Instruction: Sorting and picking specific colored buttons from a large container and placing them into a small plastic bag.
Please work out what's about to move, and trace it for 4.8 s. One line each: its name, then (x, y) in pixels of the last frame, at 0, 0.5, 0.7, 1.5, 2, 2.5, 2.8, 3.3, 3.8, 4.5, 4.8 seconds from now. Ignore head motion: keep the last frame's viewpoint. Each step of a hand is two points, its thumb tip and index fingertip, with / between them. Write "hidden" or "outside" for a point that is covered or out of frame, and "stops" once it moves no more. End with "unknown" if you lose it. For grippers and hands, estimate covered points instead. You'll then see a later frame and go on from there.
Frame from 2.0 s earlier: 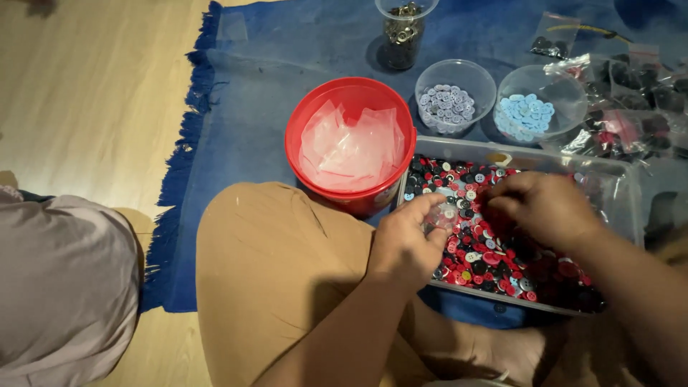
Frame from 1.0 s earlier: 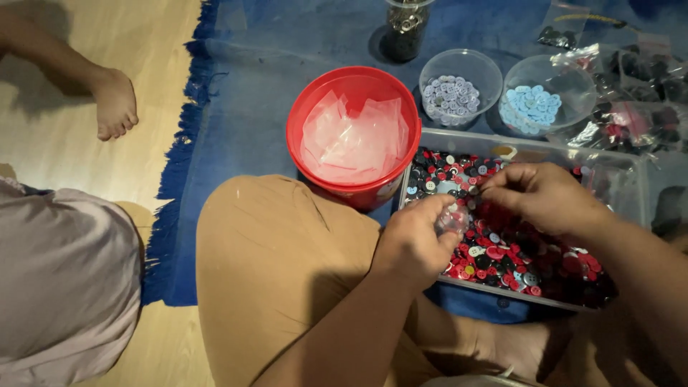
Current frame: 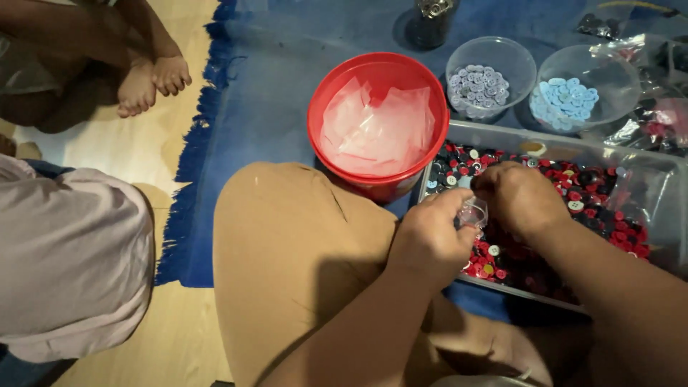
small clear plastic bag: (471, 215) (471, 217) (472, 217) (469, 212) (466, 213) (466, 209) (477, 198) (468, 211) (472, 219) (478, 232) (479, 229)
left hand: (469, 228)/(468, 194) (467, 229)/(466, 194) (469, 230)/(470, 195) (472, 232)/(468, 198) (474, 234)/(465, 194) (461, 221)/(468, 196) (467, 217)/(462, 189) (471, 218)/(473, 207) (473, 235)/(473, 205) (478, 247)/(478, 219) (473, 249)/(476, 214)
right hand: (487, 201)/(482, 192) (500, 202)/(490, 190) (505, 195)/(499, 189) (488, 216)/(487, 219) (487, 213)/(483, 221) (485, 214)/(473, 205) (523, 278)/(505, 273) (565, 209)/(559, 208) (537, 223)/(533, 220) (525, 225)/(526, 220) (522, 208)/(516, 210)

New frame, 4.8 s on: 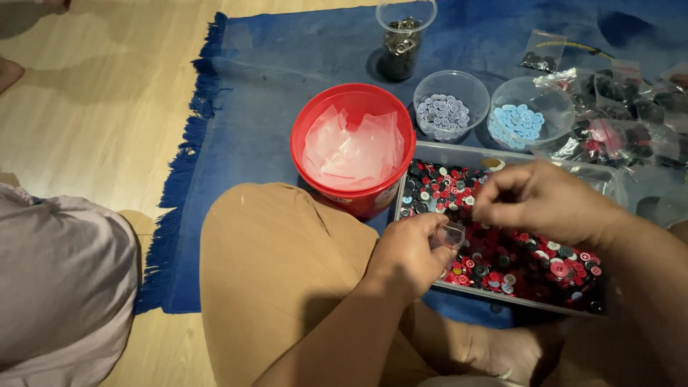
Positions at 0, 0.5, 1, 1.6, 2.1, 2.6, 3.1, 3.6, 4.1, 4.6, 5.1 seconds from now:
small clear plastic bag: (448, 236) (435, 235) (432, 225) (433, 217) (433, 213) (436, 222) (443, 225) stops
left hand: (444, 255)/(446, 223) (439, 247)/(437, 237) (437, 242)/(434, 200) (441, 226)/(437, 216) (447, 224)/(432, 204) (442, 233)/(432, 213) (445, 240)/(442, 218) (445, 242)/(445, 223) (447, 238)/(442, 212) (448, 245)/(443, 218) (444, 237)/(441, 211)
right hand: (485, 216)/(480, 218) (455, 240)/(445, 238) (454, 237)/(456, 237) (452, 208)/(440, 209) (442, 279)/(437, 255) (548, 208)/(526, 204) (478, 230)/(475, 228) (472, 209)/(459, 206) (503, 224)/(494, 208) (502, 209)/(491, 203) (505, 201)/(503, 202)

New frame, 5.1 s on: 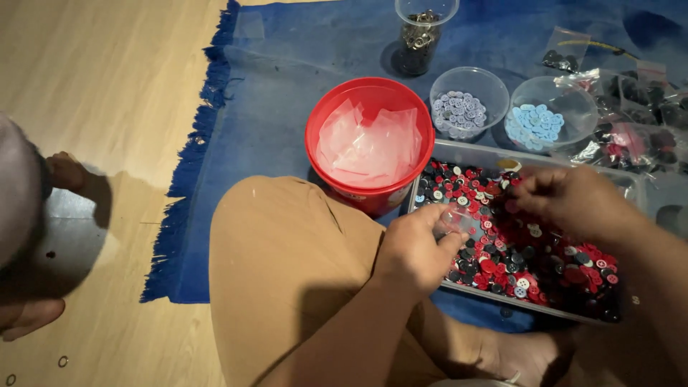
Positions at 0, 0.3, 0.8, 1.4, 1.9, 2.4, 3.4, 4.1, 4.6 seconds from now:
small clear plastic bag: (456, 225) (458, 222) (460, 229) (454, 220) (453, 223) (458, 233) (444, 216) (455, 225) (450, 219)
small black button: hidden hidden hidden hidden (518, 207) (474, 217) hidden hidden hidden
left hand: (458, 239)/(455, 211) (461, 240)/(453, 213) (462, 248)/(454, 218) (458, 234)/(457, 213) (457, 240)/(454, 220) (461, 252)/(454, 226) (449, 228)/(437, 205) (459, 243)/(456, 221) (456, 233)/(453, 212)
right hand: (520, 203)/(517, 204) (502, 229)/(494, 219) (513, 210)/(512, 214) (528, 210)/(525, 190) (532, 203)/(521, 209) (490, 216)/(480, 207) (542, 228)/(526, 236) (499, 209)/(491, 212) (495, 217)/(490, 217)

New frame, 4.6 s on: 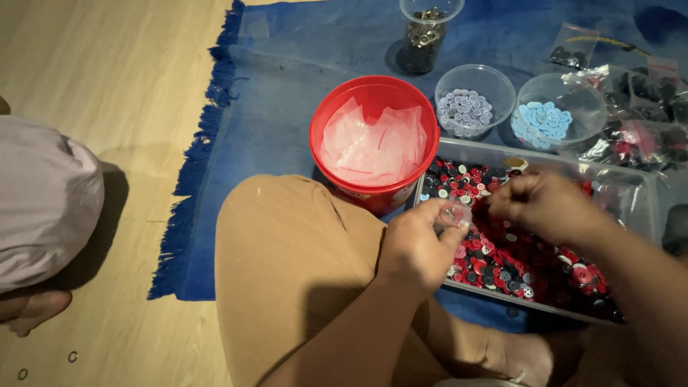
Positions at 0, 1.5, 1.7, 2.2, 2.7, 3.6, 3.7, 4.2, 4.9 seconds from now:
small clear plastic bag: (453, 216) (457, 224) (451, 221) (444, 208) (460, 227) (454, 220) (456, 224) (456, 231) (458, 221)
left hand: (459, 230)/(456, 210) (463, 240)/(460, 225) (458, 237)/(453, 215) (455, 221)/(440, 201) (459, 245)/(456, 221) (455, 237)/(454, 216) (454, 243)/(459, 220) (458, 247)/(453, 232) (461, 239)/(457, 213)
right hand: (499, 215)/(494, 215) (481, 203)/(474, 193) (471, 218)/(459, 214) (452, 237)/(452, 227) (497, 206)/(499, 209) (489, 222)/(482, 225) (504, 218)/(486, 218) (469, 232)/(459, 233) (501, 220)/(494, 220)

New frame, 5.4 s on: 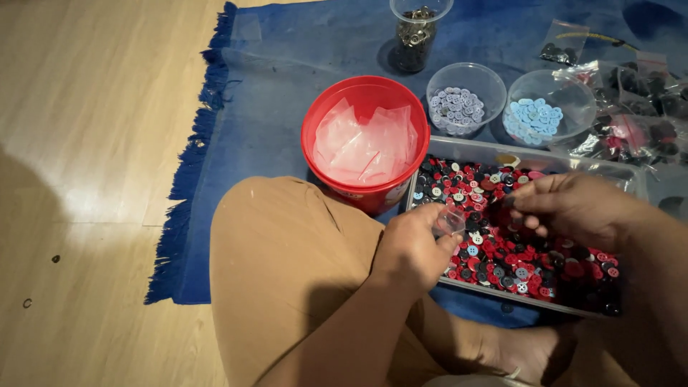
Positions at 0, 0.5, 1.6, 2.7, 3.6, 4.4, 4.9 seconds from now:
right hand: (522, 202)/(513, 204) (491, 240)/(488, 236) (513, 204)/(507, 206) (464, 221)/(473, 218) (509, 247)/(503, 241) (491, 237)/(480, 230) (520, 211)/(510, 209)

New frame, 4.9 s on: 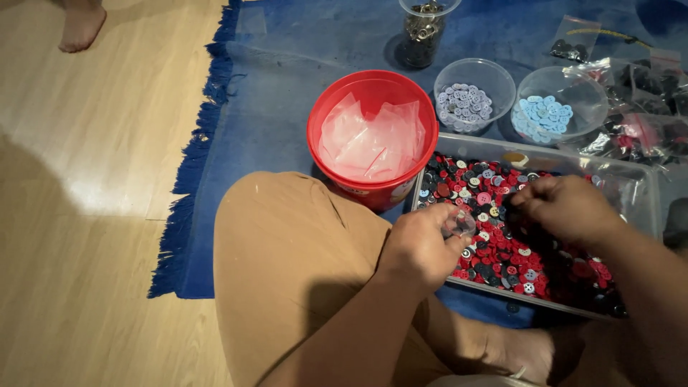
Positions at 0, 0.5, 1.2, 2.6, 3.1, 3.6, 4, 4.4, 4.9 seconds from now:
left hand: (462, 242)/(459, 218) (462, 244)/(457, 220) (464, 247)/(458, 219) (452, 241)/(450, 227) (457, 233)/(455, 217) (475, 238)/(460, 241) (462, 234)/(466, 228) stops
right hand: (529, 208)/(519, 206) (503, 214)/(511, 216) (491, 205)/(490, 201) (460, 218)/(470, 238) (461, 225)/(463, 224) (551, 198)/(556, 190) (563, 196)/(560, 183) (540, 208)/(537, 204) (542, 211)/(536, 200)

